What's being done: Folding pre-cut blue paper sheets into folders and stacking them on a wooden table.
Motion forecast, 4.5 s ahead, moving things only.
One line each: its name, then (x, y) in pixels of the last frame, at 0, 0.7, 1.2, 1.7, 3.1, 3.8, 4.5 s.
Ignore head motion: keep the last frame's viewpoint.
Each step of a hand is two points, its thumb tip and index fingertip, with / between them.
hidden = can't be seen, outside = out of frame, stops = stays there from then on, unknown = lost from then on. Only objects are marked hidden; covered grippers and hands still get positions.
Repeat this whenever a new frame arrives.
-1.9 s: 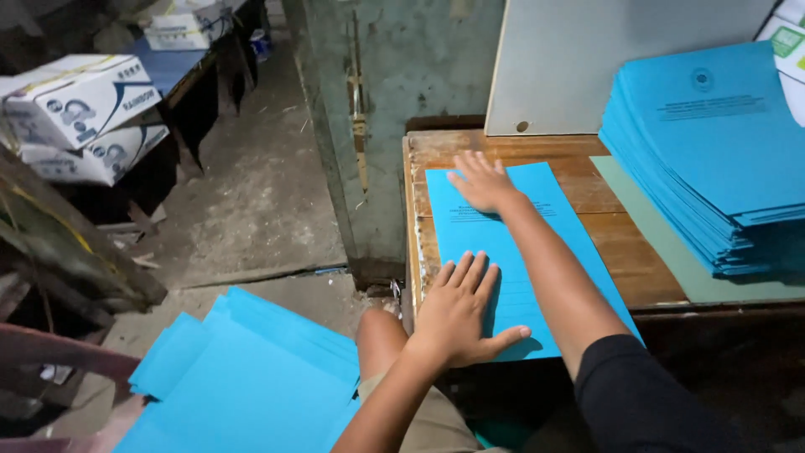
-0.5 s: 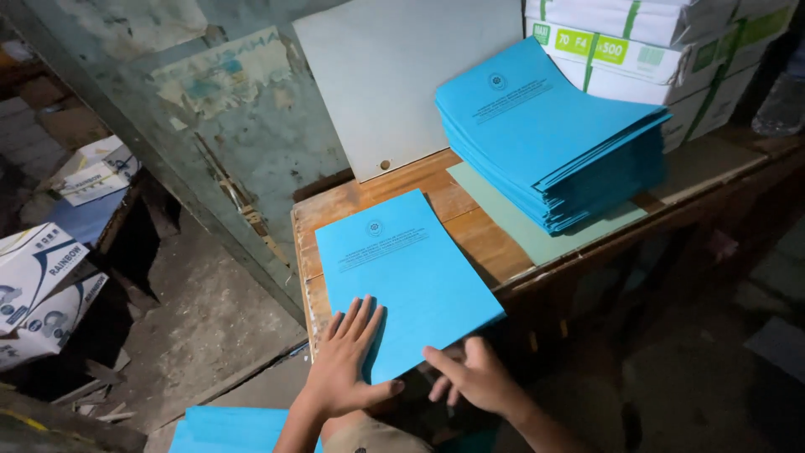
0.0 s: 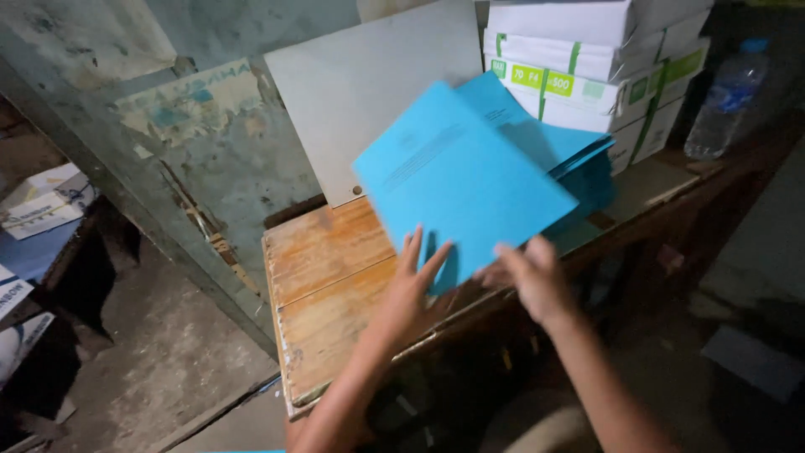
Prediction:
blue paper folder: (459, 186) (497, 148) stops
left hand: (453, 299)/(451, 246) (418, 325)/(405, 269) (388, 338)/(367, 310) (379, 334)/(362, 309) (333, 348)/(315, 323) outside outside
right hand: (498, 245)/(498, 250) (472, 216)/(502, 191) (481, 197)/(512, 186) (432, 240)/(440, 208) (359, 309)/(354, 289) outside outside

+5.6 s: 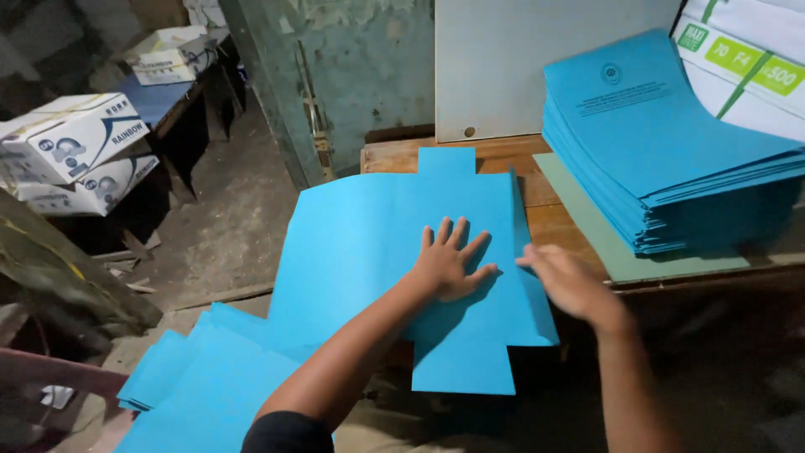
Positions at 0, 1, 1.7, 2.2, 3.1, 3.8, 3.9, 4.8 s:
blue paper folder: (400, 262) (406, 261) (406, 253) (411, 288) (415, 307) (396, 300) stops
left hand: (496, 269)/(487, 235) (496, 267)/(490, 236) (498, 253)/(488, 226) (513, 301)/(497, 260) (460, 233)/(446, 211) (453, 234)/(430, 199) (456, 229)/(429, 200) (462, 222)/(430, 195)
right hand: (527, 249)/(522, 270) (487, 202)/(507, 187) (512, 296)/(529, 272) (509, 223)/(521, 206) (499, 219)/(514, 208) (456, 210)/(478, 197) (457, 212)/(482, 198) (492, 309)/(504, 264)

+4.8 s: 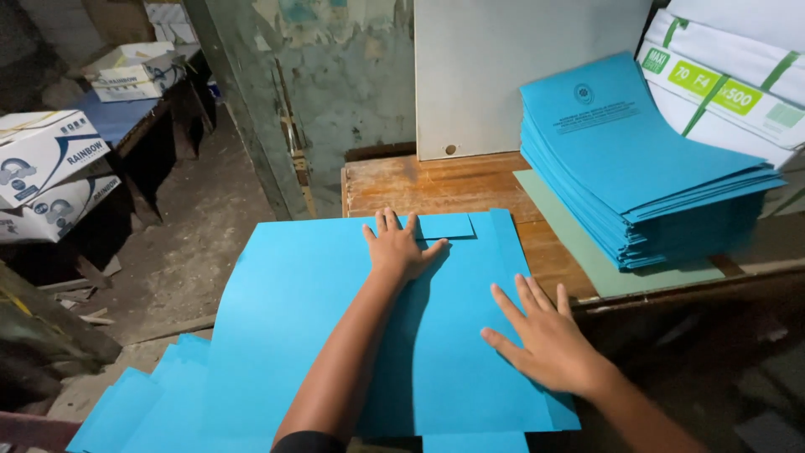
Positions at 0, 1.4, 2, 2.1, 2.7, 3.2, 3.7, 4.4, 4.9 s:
blue paper folder: (384, 325) (403, 253) (401, 250) (401, 251) (403, 253) (473, 213) (479, 244) stops
left hand: (447, 241)/(413, 213) (464, 305)/(462, 287) (458, 321)/(457, 286) (453, 321)/(459, 287) (412, 342)/(386, 307) (511, 352)/(496, 334) (496, 334)/(487, 318) (467, 326)/(431, 284) (467, 327)/(431, 282)
right hand: (483, 332)/(492, 284) (473, 306)/(488, 244) (511, 317)/(492, 255) (516, 318)/(492, 257) (517, 316)/(488, 259) (510, 310)/(512, 261) (570, 224)/(552, 213) (384, 234)/(394, 220) (382, 199)/(394, 184)

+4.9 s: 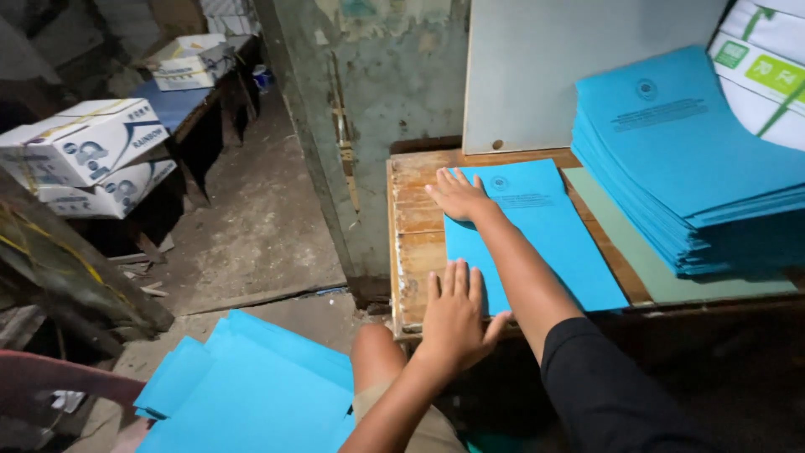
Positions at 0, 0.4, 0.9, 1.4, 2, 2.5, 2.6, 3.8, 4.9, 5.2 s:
blue paper folder: (526, 237) (521, 242) (519, 239) (527, 238) (530, 240) (529, 239) (530, 240) (670, 139) stops
left hand: (512, 317)/(475, 271) (508, 317)/(473, 270) (510, 315)/(474, 270) (512, 315)/(478, 271) (514, 316)/(478, 271) (515, 324)/(477, 273) (514, 329)/(478, 278) (568, 314)/(554, 271) (272, 338)/(256, 323) (255, 415)/(238, 409)
right hand: (427, 188)/(439, 174) (520, 198)/(541, 186) (560, 284)/(577, 253) (552, 275)/(580, 255) (533, 191)/(557, 189) (589, 310)/(599, 280) (598, 341)/(602, 312) (668, 241)/(709, 202) (299, 365)/(285, 334) (305, 396)/(312, 365)

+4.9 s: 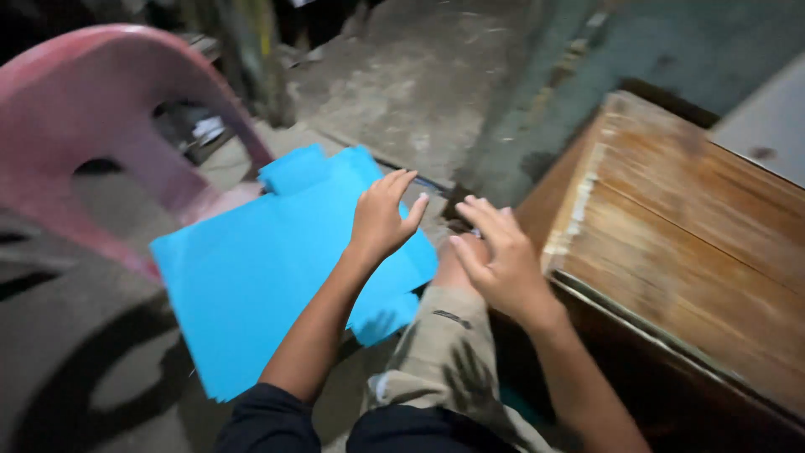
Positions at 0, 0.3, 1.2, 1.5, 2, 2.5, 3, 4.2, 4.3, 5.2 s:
blue paper folder: (287, 264) (287, 264) (288, 264) (338, 220) (753, 257) (725, 291) (685, 289) (646, 257) (649, 260) (668, 262)
left hand: (424, 198)/(416, 175) (353, 246)/(341, 231) (373, 247)/(362, 233) (411, 211)/(396, 186) (758, 324)/(797, 280) (764, 327)/(776, 297) (800, 284)/(791, 246) (772, 339)/(772, 294) (771, 341)/(771, 297) (770, 333)/(774, 290)
right hand: (454, 240)/(456, 205) (390, 258)/(406, 238) (404, 244)/(411, 246) (439, 206)/(443, 200) outside (787, 369)/(795, 351) (782, 381)/(790, 359) (763, 245)/(772, 236) (768, 240)/(776, 231) outside/(799, 412)

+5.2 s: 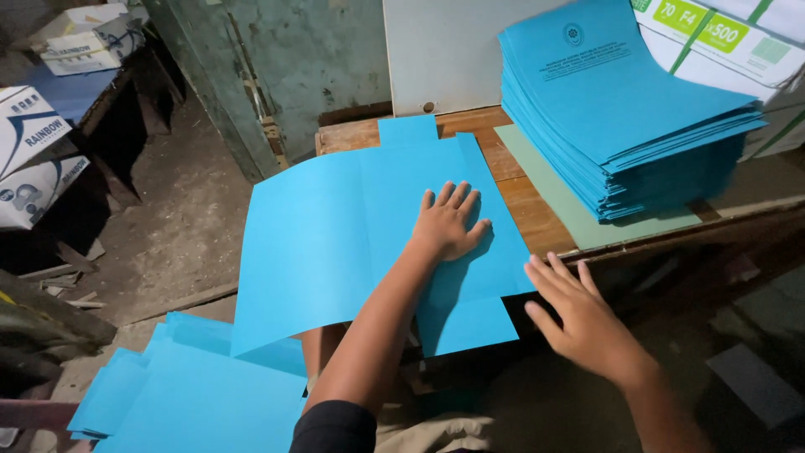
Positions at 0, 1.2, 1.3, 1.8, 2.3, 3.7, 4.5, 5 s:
blue paper folder: (375, 239) (368, 226) (369, 225) (377, 235) (389, 268) (385, 270) (389, 266) (390, 227)
left hand: (488, 221)/(476, 190) (462, 319)/(458, 276) (454, 320)/(447, 278) (424, 317)/(429, 307) (458, 363)/(445, 313) (441, 193)/(400, 172) (434, 242)/(422, 223) (359, 296)/(326, 265)
right hand: (529, 306)/(525, 261) (467, 269)/(495, 243) (477, 265)/(497, 244) (503, 228)/(534, 258) (473, 188)/(479, 163) (444, 183)/(453, 164) (456, 216)/(473, 187) (458, 193)/(476, 162)

